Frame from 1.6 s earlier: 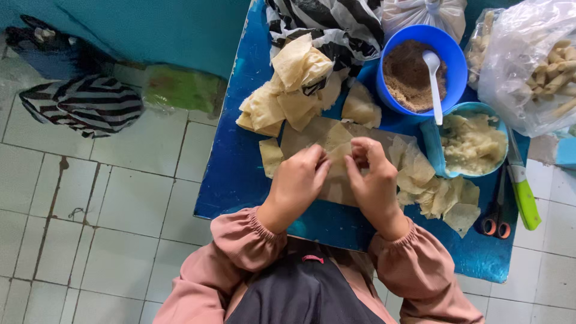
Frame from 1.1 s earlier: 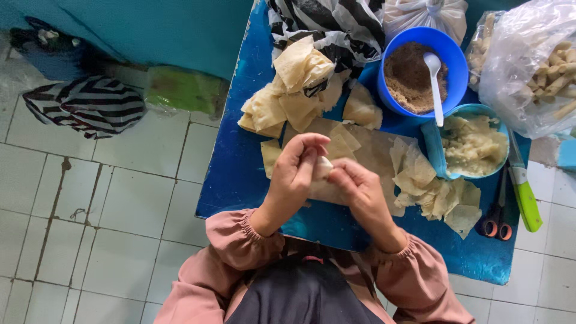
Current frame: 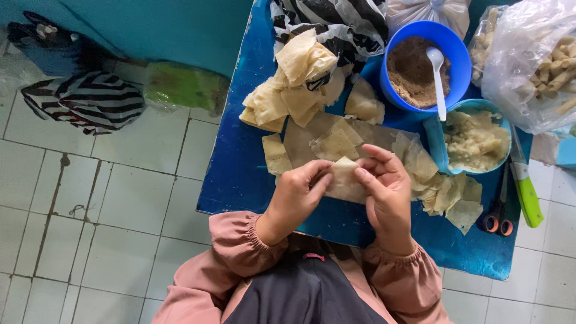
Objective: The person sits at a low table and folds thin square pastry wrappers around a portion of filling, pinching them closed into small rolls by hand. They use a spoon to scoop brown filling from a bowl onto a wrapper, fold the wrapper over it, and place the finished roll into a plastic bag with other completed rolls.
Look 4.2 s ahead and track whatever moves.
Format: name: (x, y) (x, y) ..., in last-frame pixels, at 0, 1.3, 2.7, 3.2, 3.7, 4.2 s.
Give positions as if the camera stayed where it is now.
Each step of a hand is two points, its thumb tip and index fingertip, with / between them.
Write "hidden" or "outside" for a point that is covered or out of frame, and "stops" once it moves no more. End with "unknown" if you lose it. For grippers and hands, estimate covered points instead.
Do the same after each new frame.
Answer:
thin pastry wrapper: (345, 176) (329, 189) (332, 190) (325, 190) (331, 180) (325, 176)
left hand: (331, 178)/(332, 166) (323, 192)/(324, 176) (323, 195)/(315, 192) (318, 199)/(315, 184) (316, 177)/(312, 175) (349, 198)/(354, 184)
right hand: (357, 172)/(365, 146) (335, 187)/(331, 181) (339, 190)/(344, 184) (337, 186)/(339, 182) (362, 178)/(373, 173) (430, 182)/(427, 181)

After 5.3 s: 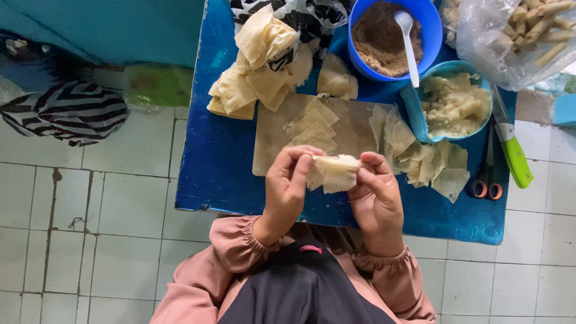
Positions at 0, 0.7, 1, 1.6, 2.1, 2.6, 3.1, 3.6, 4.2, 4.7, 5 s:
thin pastry wrapper: (335, 173) (335, 178) (366, 183) (414, 162) (401, 161) (378, 166) (383, 173) (368, 175) (352, 183) (313, 174) (308, 163)
thin pastry wrapper: hidden hidden hidden hidden hidden hidden hidden (391, 186) (415, 179) stops
left hand: (307, 158)/(315, 156) (324, 177)/(340, 172) (358, 186)/(361, 171) (387, 146)/(391, 132) (366, 152)/(376, 146) (358, 165)/(364, 141) (367, 174)/(368, 157) (346, 168)/(346, 162) (341, 184)/(347, 174) (306, 174)/(302, 164) (303, 169)/(298, 157)
right hand: (362, 171)/(365, 153) (347, 201)/(350, 188) (362, 194)/(365, 174) (416, 173)/(437, 157) (384, 175)/(397, 160) (380, 175)/(380, 168) (390, 175)/(382, 173) (412, 188)/(401, 178) (360, 207)/(357, 196) (326, 176)/(330, 173) (325, 168)/(332, 163)

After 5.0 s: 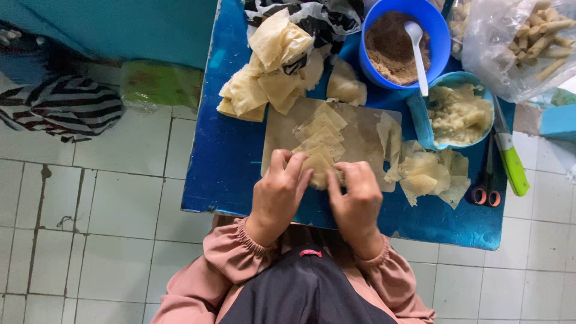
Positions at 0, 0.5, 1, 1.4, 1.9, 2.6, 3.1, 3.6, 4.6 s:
thin pastry wrapper: (419, 184) (419, 184) (419, 184) (419, 184) (417, 184) (358, 175) (351, 164) (360, 166) (362, 172)
thin pastry wrapper: (389, 135) (388, 141) (375, 177) (359, 159) (357, 159) (357, 159) hidden hidden hidden
left hand: (309, 172)/(304, 161) (333, 179)/(337, 167) (358, 179)/(360, 168) (347, 174)/(355, 164) (361, 186)/(366, 177) (344, 179)/(347, 165) (340, 166)/(333, 155) (343, 166)/(333, 156) (348, 165)/(342, 162)
right hand: (331, 172)/(338, 167) (396, 143)/(392, 146) (381, 185)/(379, 178) (365, 192)/(361, 172) (410, 191)/(422, 191) (365, 179)/(366, 175) (358, 170)/(367, 168) (415, 154)/(425, 138) (386, 180)/(367, 151)

